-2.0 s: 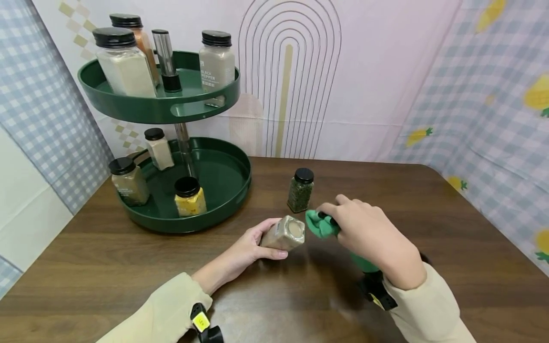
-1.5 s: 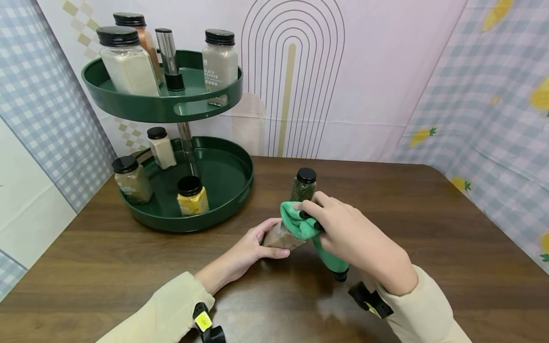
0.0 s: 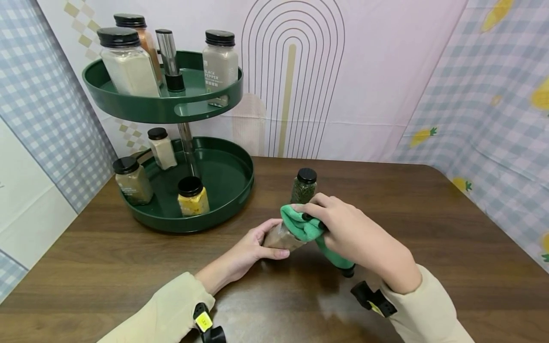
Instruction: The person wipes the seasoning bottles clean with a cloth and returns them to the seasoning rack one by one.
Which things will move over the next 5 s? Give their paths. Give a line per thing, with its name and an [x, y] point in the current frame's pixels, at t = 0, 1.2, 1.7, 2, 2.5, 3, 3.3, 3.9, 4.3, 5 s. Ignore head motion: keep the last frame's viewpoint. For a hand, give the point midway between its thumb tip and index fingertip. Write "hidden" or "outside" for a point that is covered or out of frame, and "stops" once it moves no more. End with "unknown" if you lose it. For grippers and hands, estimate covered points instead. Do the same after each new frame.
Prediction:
beige spice jar with black lid: [284, 236] [291, 240] [282, 225] [271, 211] [243, 199] [235, 196] [233, 194] [220, 187] [218, 185] [209, 181]
green cloth with black trim: [312, 230] [345, 229] [341, 249] [339, 252] [347, 244] stops
left hand: [293, 236] [290, 242] [279, 225] [265, 205] [250, 185] [242, 181] [239, 178] [226, 172] [224, 171] [214, 168]
right hand: [311, 216] [348, 224] [312, 234] [303, 229] [268, 205] [253, 202] [254, 205] [246, 209] [253, 203] [245, 205]

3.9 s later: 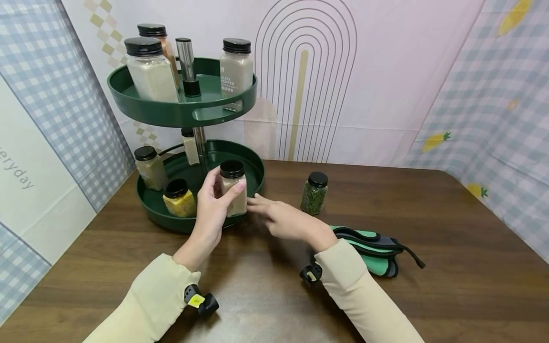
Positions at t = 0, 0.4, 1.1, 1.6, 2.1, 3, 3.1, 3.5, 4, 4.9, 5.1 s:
beige spice jar with black lid: [233, 189] [232, 187] [223, 183] [220, 188] [216, 192] [204, 196] stops
green cloth with black trim: [365, 250] [365, 250] [365, 250] [365, 250] [365, 250] [365, 250] [365, 250] [365, 250] [347, 246] [343, 245] [343, 245]
left hand: [239, 174] [237, 173] [227, 170] [224, 177] [221, 184] [212, 186] [212, 184] [219, 162] [280, 182] [319, 193] [317, 191]
right hand: [258, 211] [264, 205] [257, 208] [256, 209] [248, 216] [245, 220] [249, 218] [305, 198] [330, 238] stops

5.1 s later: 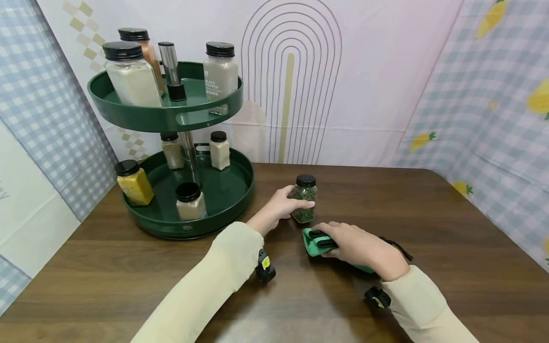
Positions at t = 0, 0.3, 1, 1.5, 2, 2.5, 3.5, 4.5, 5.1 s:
green cloth with black trim: [330, 247] [330, 246] [322, 221] [313, 230] [322, 228] [316, 228] [308, 229] [323, 222] [314, 231]
green herb jar with black lid: [303, 199] [299, 200] [287, 242] [282, 248] [281, 239] [282, 244] stops
left hand: [307, 193] [303, 195] [296, 243] [295, 239] [289, 235] [292, 239] stops
right hand: [320, 242] [325, 238] [322, 205] [321, 223] [329, 223] [321, 217] [316, 220] [327, 213] [320, 223]

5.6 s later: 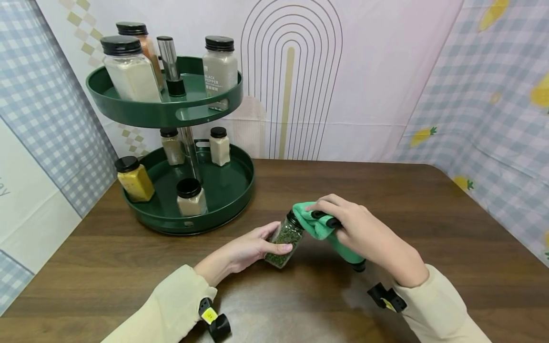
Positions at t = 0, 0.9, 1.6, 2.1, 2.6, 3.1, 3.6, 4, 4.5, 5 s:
green cloth with black trim: [323, 225] [313, 228] [319, 221] [334, 231] [313, 225] [329, 222] [310, 225] [324, 225] [314, 227] [331, 228]
right hand: [326, 216] [321, 221] [323, 215] [333, 220] [319, 219] [333, 216] [314, 215] [324, 214] [316, 215] [329, 216]

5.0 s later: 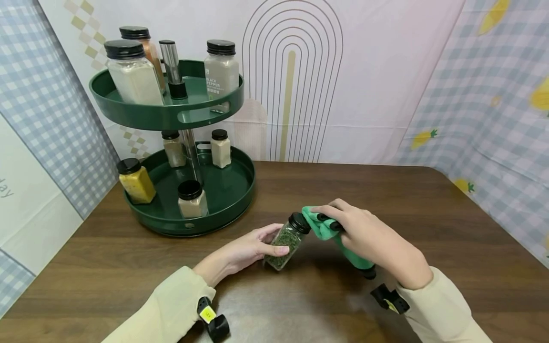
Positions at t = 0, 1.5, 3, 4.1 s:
green cloth with black trim: [331, 231] [303, 241] [311, 251] [308, 226]
left hand: [293, 238] [286, 231] stops
right hand: [329, 219] [310, 237] [314, 244] [313, 221]

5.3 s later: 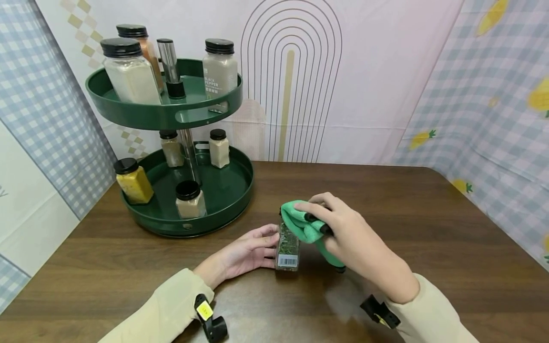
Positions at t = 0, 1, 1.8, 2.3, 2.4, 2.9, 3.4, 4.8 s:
green cloth with black trim: [310, 226] [291, 264] [306, 222] [295, 250] [295, 255] [305, 240] [299, 246] [301, 249]
green herb jar with black lid: [288, 242] [286, 228] [285, 239] [279, 229] [280, 229] [281, 234] [282, 235] [285, 237]
right hand: [315, 218] [296, 264] [316, 214] [304, 247] [305, 253] [314, 235] [307, 241] [310, 246]

